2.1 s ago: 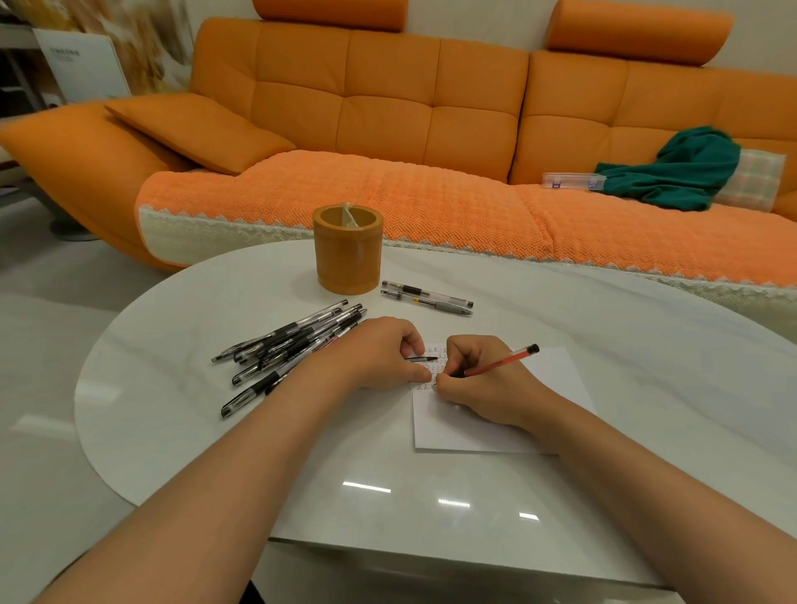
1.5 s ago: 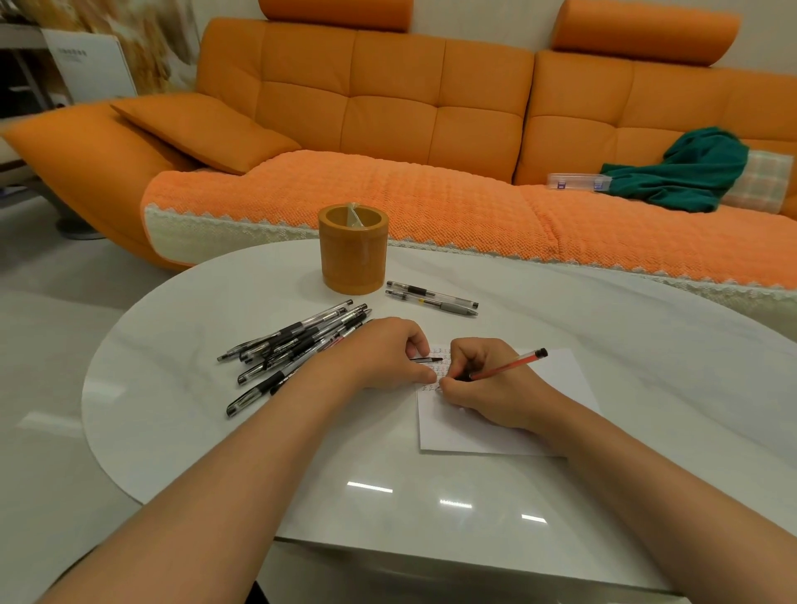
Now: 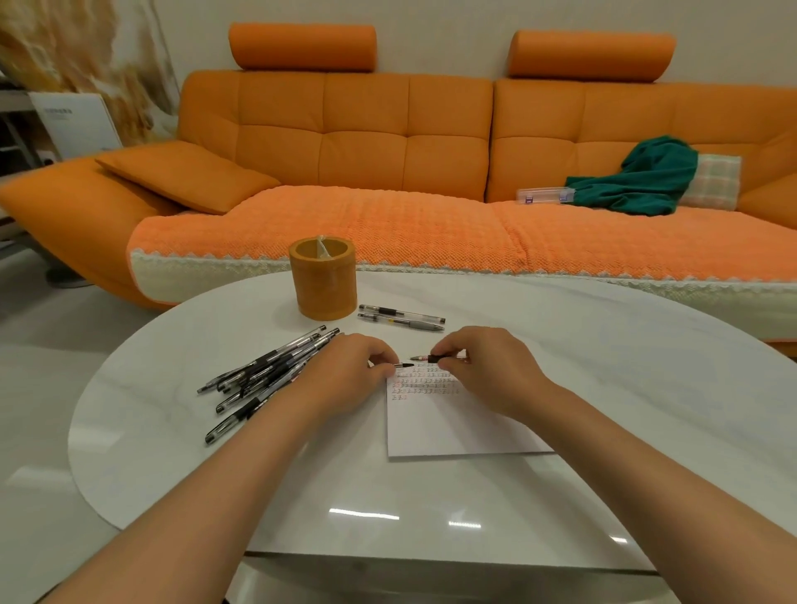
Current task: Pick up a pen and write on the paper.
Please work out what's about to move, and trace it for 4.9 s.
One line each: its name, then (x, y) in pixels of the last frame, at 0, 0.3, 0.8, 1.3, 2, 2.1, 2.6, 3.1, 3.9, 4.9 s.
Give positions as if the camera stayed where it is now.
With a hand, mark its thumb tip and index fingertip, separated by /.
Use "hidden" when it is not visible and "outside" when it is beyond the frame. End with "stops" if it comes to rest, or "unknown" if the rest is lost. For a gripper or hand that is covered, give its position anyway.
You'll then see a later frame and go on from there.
red gel pen with black grip: (451, 357) (450, 358) (447, 369) (438, 365) (399, 333) stops
red gel pen with black grip: hidden hidden hidden hidden (330, 357) (331, 356) (342, 370) (353, 365) (430, 368) (452, 369)
clear pen cap with black clip: (401, 365) (412, 362) (415, 386) (412, 371) (368, 332) stops
left hand: (393, 362)/(401, 360) (399, 356)/(408, 355) (428, 371)/(430, 385) (412, 364)/(412, 380) (328, 363)/(327, 356) (329, 361)/(330, 356) (329, 371)/(345, 366) (340, 366)/(342, 364) (401, 369)/(402, 365) (402, 357)/(402, 365)
right hand: (441, 355)/(429, 351) (440, 353)/(425, 353) (403, 392)/(449, 392) (397, 381)/(422, 373) (415, 323)/(401, 324) (413, 328)/(399, 325) (348, 370)/(329, 363) (368, 359)/(362, 356) (419, 369)/(414, 362) (403, 360)/(405, 369)

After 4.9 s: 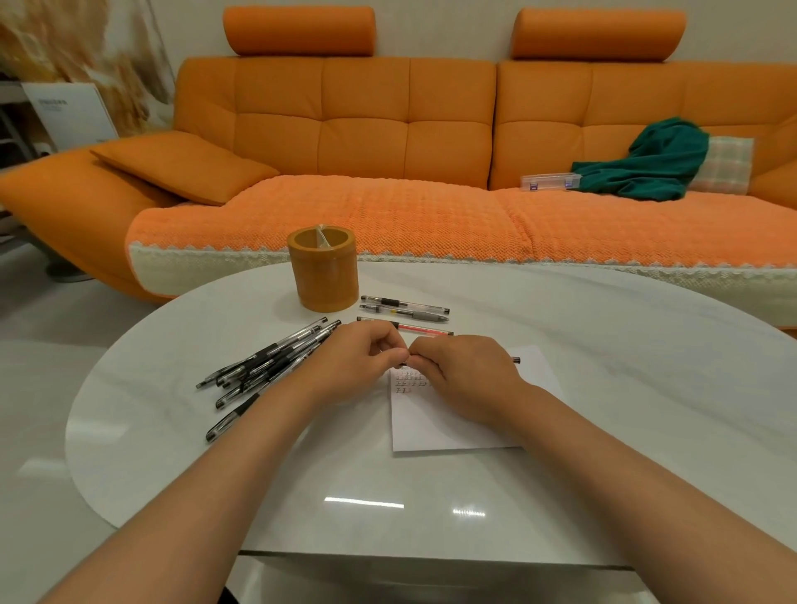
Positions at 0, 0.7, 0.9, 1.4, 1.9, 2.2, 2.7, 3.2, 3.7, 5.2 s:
red gel pen with black grip: (458, 361) (457, 367) (445, 350) (465, 354) (465, 365) (464, 370) (467, 371) (467, 371) (465, 372) (440, 350)
left hand: (406, 350)/(406, 357) (405, 367)/(407, 359) (414, 376)/(407, 360) (412, 382)/(404, 362) (414, 383)/(403, 362) (413, 382)/(403, 362) (413, 383)/(403, 362) (414, 383)/(403, 362) (413, 383)/(403, 362) (389, 345)/(398, 349)
right hand: (407, 352)/(410, 362) (457, 334)/(416, 333) (438, 346)/(411, 326) (430, 385)/(430, 381) (421, 383)/(433, 382) (419, 386)/(433, 384) (421, 388)/(437, 389) (420, 388)/(435, 387) (422, 392)/(437, 389) (444, 350)/(417, 345)

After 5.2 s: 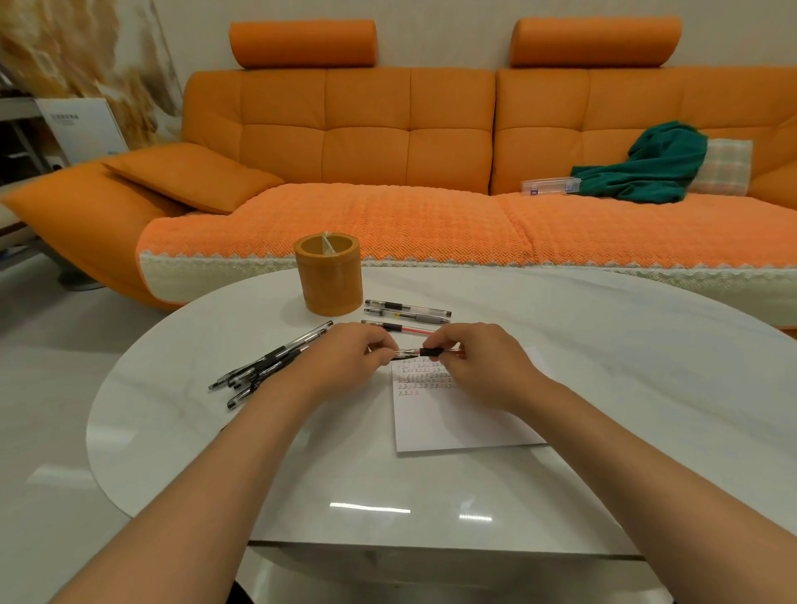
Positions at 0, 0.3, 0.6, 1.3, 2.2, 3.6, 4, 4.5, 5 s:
red gel pen with black grip: (442, 351) (446, 363) (452, 374) (424, 353) (390, 317) (411, 321) stops
black retractable pen: hidden hidden hidden hidden (330, 360) (432, 361) (447, 384) (437, 374) (473, 339)
clear pen cap with black clip: (403, 356) (418, 371) (425, 387) (392, 347) (374, 314) stops
left hand: (393, 347)/(402, 350) (420, 363)/(424, 377) (429, 377)/(435, 391) (387, 338)/(391, 342) (325, 367)/(328, 360) (421, 355)/(421, 356) (418, 354)/(424, 359) (412, 371)/(418, 362) (419, 379)/(415, 362)
right hand: (446, 350)/(420, 346) (419, 371)/(440, 381) (410, 387)/(469, 382) (430, 354)/(414, 346) (396, 325)/(387, 312) (431, 364)/(435, 361) (414, 391)/(465, 389) (413, 390)/(437, 376) (445, 324)/(429, 344)

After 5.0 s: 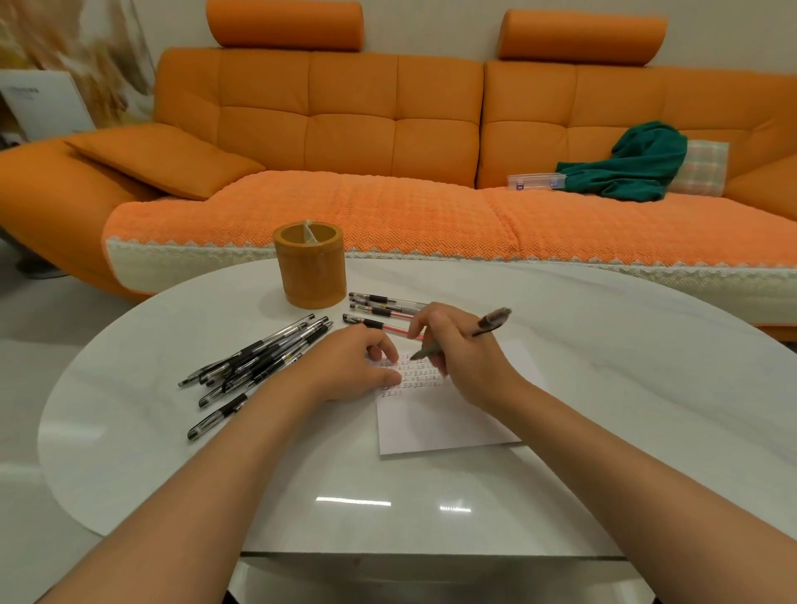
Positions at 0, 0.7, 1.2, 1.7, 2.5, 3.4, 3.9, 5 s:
black retractable pen: (462, 335) (459, 358) (459, 363) (460, 364) (463, 364) (466, 358) (464, 364) (447, 342)
left hand: (405, 375)/(401, 358) (404, 376)/(398, 358) (405, 377)/(399, 357) (405, 377)/(398, 357) (405, 377)/(398, 357) (405, 376)/(398, 357) (404, 377)/(398, 356) (402, 325)/(407, 337)
right hand: (433, 319)/(416, 339) (418, 382)/(422, 379) (411, 384)/(425, 380) (412, 384)/(432, 380) (414, 382)/(431, 381) (415, 380)/(425, 378) (412, 385)/(427, 382) (445, 334)/(419, 321)

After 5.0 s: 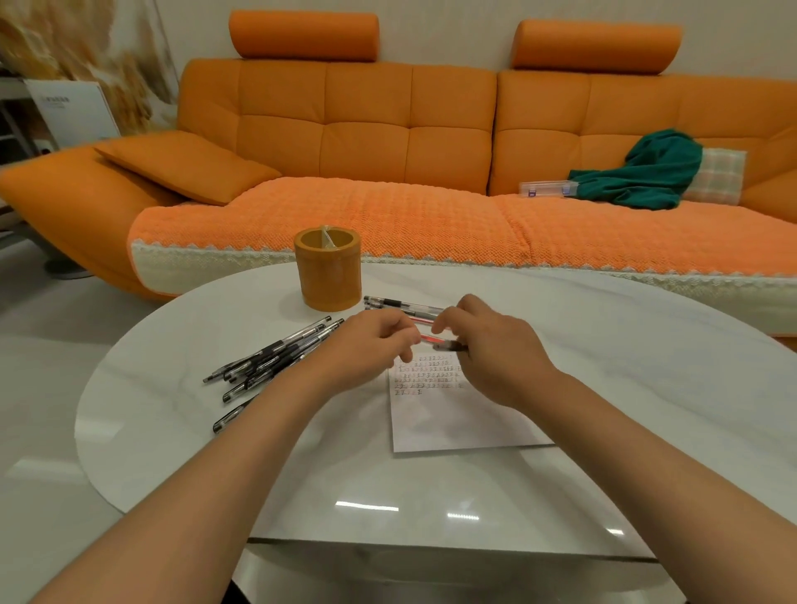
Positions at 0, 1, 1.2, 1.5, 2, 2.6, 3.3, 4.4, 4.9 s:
black retractable pen: (458, 346) (389, 340) (391, 341) (386, 328) (405, 331) stops
red gel pen with black grip: hidden (322, 353) (321, 362) (322, 366) (352, 347) (414, 348) (446, 360) (434, 348) (477, 350)
clear pen cap with black clip: hidden hidden hidden hidden hidden (381, 348) (424, 358) (398, 365) (399, 366)
left hand: (417, 327)/(421, 339) (304, 366)/(316, 360) (296, 362)/(314, 362) (302, 362)/(313, 359) (335, 347)/(347, 345) (391, 349)/(393, 345) (428, 355)/(426, 356) (417, 379)/(403, 358) (416, 381)/(405, 358)
right hand: (458, 337)/(433, 324) (374, 342)/(389, 342) (405, 346)/(380, 334) (398, 327)/(379, 326) (393, 332)/(373, 312) (446, 342)/(431, 343) (433, 357)/(439, 368) (451, 365)/(420, 341) (439, 378)/(437, 374)

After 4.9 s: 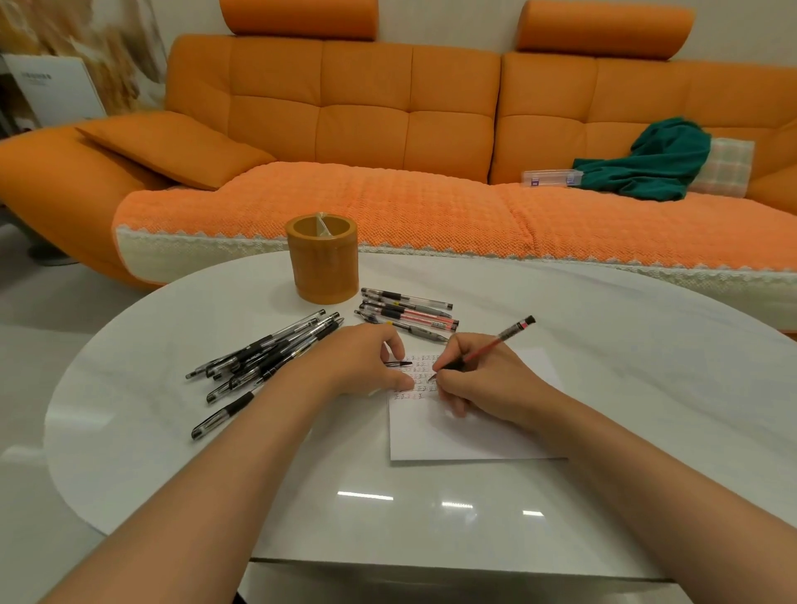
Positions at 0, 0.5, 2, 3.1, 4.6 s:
red gel pen with black grip: (483, 349) (480, 364) (484, 376) (482, 367) (461, 364)
clear pen cap with black clip: (398, 364) (399, 363) (400, 363) (396, 367) (430, 371)
left hand: (417, 381)/(404, 356) (423, 385)/(405, 355) (421, 385)/(403, 355) (396, 368)/(396, 358) (433, 359)/(432, 377)
right hand: (442, 379)/(439, 374) (435, 388)/(441, 386) (433, 395)/(445, 393) (463, 342)/(440, 325) (408, 375)/(449, 378)

